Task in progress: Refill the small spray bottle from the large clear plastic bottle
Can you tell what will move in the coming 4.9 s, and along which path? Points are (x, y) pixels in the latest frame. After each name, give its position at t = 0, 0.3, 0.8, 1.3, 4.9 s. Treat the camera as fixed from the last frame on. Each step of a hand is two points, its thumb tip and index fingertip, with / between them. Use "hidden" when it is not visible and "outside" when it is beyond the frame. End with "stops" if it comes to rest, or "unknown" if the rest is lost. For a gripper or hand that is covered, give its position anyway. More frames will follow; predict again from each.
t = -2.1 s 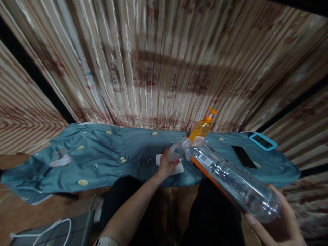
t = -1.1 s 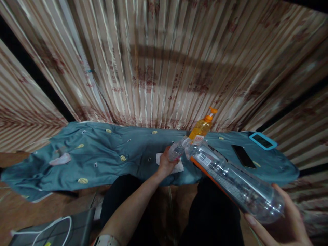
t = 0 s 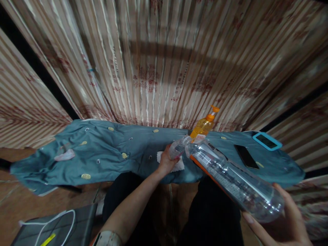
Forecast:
right hand: (242, 208)/(277, 186) (240, 208)/(272, 185) (239, 204)/(271, 183) (237, 205)/(267, 183) (242, 204)/(274, 180)

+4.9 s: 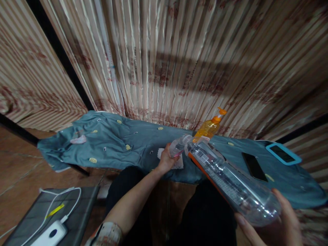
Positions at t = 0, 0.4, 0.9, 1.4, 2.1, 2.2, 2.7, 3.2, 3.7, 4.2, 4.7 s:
right hand: (235, 209)/(276, 190) (236, 208)/(277, 191) (235, 209)/(278, 192) (236, 209)/(278, 191) (233, 209)/(268, 192) (232, 212)/(267, 192) (232, 210)/(271, 192) (234, 215)/(271, 195) (236, 208)/(273, 191) stops

